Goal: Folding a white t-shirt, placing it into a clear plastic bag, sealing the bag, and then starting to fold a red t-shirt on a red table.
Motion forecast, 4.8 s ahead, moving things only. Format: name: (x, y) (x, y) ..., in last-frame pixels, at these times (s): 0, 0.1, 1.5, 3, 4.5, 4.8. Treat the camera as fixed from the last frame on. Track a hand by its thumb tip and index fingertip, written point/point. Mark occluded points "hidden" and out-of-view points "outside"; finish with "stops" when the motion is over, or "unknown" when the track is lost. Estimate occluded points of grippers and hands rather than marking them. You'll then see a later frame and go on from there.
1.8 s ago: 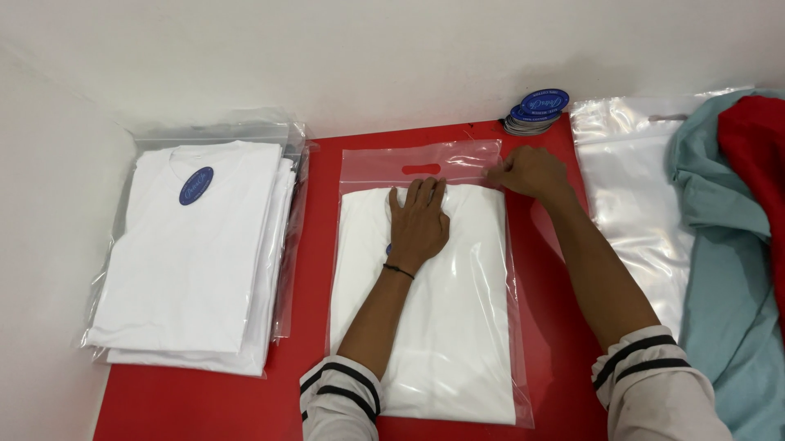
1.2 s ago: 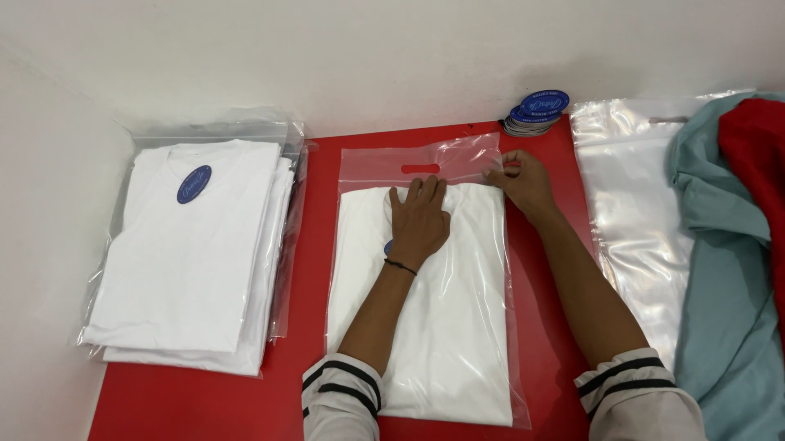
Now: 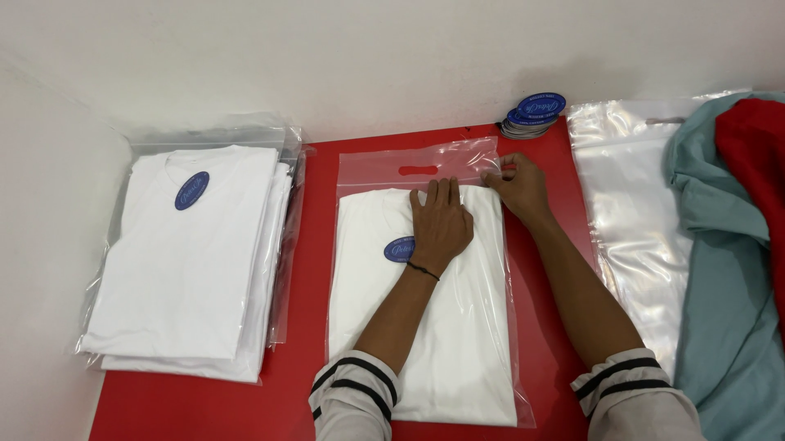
left hand: (461, 208)/(454, 183) (460, 208)/(456, 184) (443, 182)/(445, 176) (469, 184)/(466, 177) (449, 181)/(449, 171) (442, 182)/(443, 172)
right hand: (482, 176)/(494, 166) (482, 175)/(494, 166) (484, 169)/(484, 173) (473, 178)/(477, 179) (493, 166)/(484, 176) (492, 167)/(483, 175)

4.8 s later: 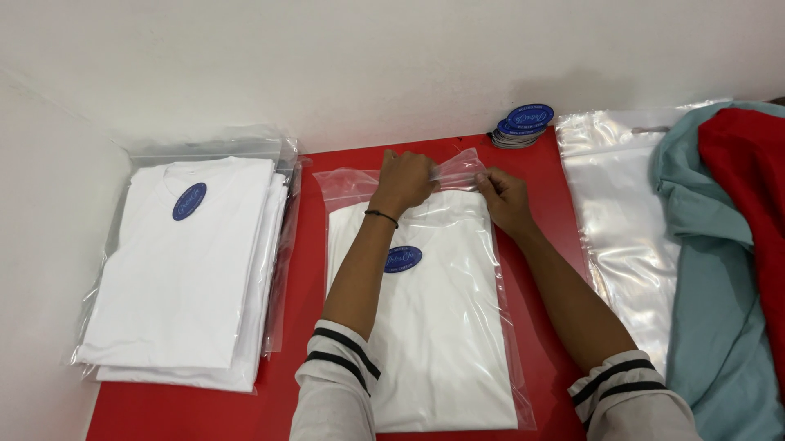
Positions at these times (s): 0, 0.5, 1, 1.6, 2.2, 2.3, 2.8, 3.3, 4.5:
white t-shirt in clear plastic bag: (418, 294) (417, 294) (418, 287) (416, 283) (414, 292) (413, 291) (313, 248) (163, 251) (170, 244)
left hand: (432, 189)/(433, 179) (411, 191)/(413, 178) (393, 195)/(386, 177) (392, 201)/(372, 177) (358, 245)/(329, 246) (357, 244)/(337, 248) (263, 205)/(248, 206) (78, 217)/(64, 230) (214, 210)/(148, 204)
right hand: (480, 174)/(472, 182) (479, 174)/(471, 179) (468, 182)/(463, 170) (420, 216)/(427, 189) (493, 195)/(518, 169) (491, 197)/(515, 174) (489, 178)/(507, 163) (491, 187)/(503, 167) (492, 186)/(501, 172)

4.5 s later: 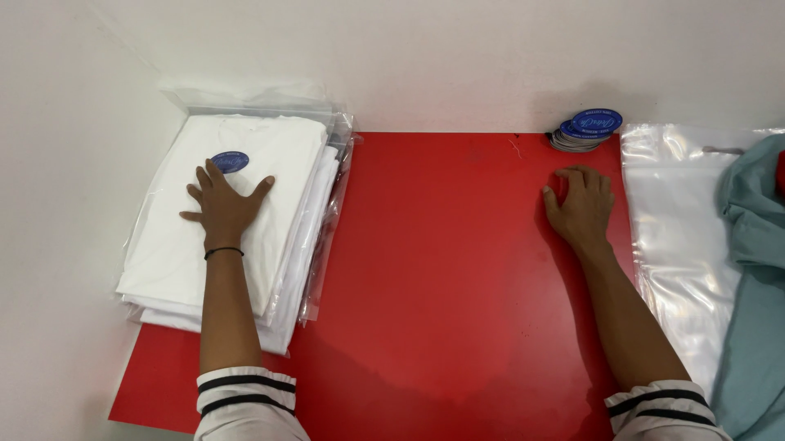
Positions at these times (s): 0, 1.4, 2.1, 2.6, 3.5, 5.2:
red t-shirt: (781, 174) (781, 174) outside outside outside (761, 112)
left hand: (270, 176)/(207, 162) (548, 168)/(543, 147) (727, 246)/(722, 223) (743, 263)/(746, 222) outside outside
right hand: (548, 189)/(559, 176) (751, 210)/(747, 187) outside outside outside unknown

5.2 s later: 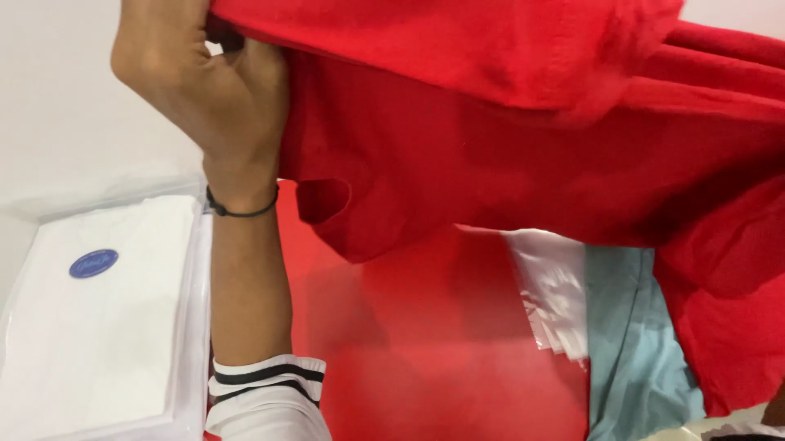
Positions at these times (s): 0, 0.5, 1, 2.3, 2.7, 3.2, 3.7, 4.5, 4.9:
red t-shirt: (503, 129) (394, 120) (423, 239) (443, 265) (437, 268) (441, 266) (435, 265) (438, 258) (435, 246)
left hand: (233, 34)/(236, 40) (62, 91)/(49, 93) (150, 319)/(185, 300) (304, 243)/(296, 216) (319, 281)/(293, 243) (324, 320)/(289, 257) (338, 384)/(322, 343) (257, 320)/(258, 322) (273, 325)/(271, 315)

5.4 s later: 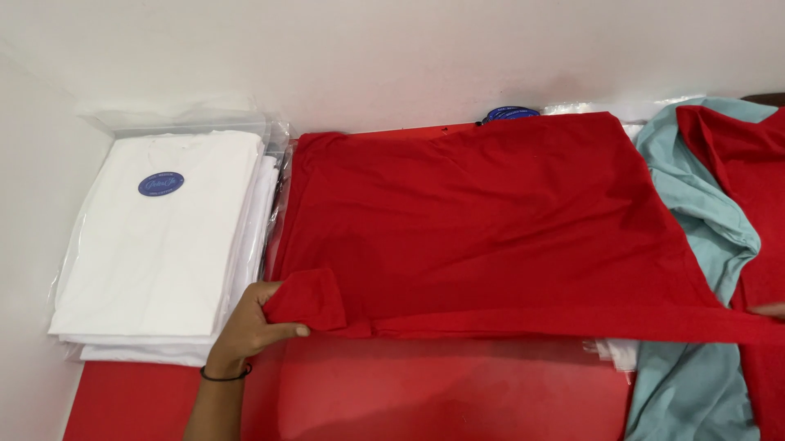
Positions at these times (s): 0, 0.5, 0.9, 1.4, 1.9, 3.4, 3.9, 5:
red t-shirt: (485, 233) (482, 225) (483, 221) (484, 217) (483, 218) (483, 239) (484, 236) (484, 232)
left hand: (310, 331)/(284, 324) (298, 222)/(295, 223) (321, 224)/(284, 217) (304, 261)/(287, 257) (282, 264)/(276, 273) (271, 296)/(266, 296) (356, 241)/(331, 211) (353, 238)/(331, 207)

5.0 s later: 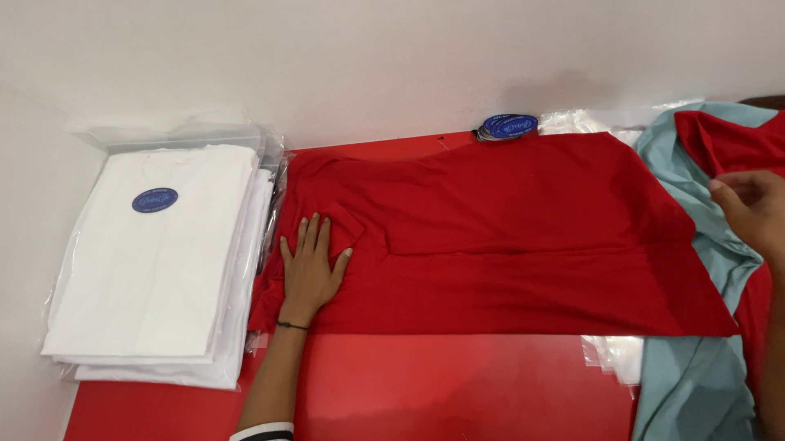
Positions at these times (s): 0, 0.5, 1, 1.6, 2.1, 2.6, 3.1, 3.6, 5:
left hand: (349, 249)/(327, 218) (348, 249)/(327, 218) (348, 249)/(327, 219) (328, 242)/(324, 242) (294, 213)/(276, 213) (328, 275)/(310, 245) (328, 288)/(303, 252) (361, 280)/(362, 251) (354, 280)/(332, 244)
right hand: (706, 182)/(716, 181) (630, 144)/(642, 160) (665, 131)/(683, 106) (641, 248)/(640, 226) (659, 251)/(668, 243) (672, 239)/(686, 238) (664, 235)/(685, 233) (569, 271)/(580, 239) (495, 304)/(491, 257)

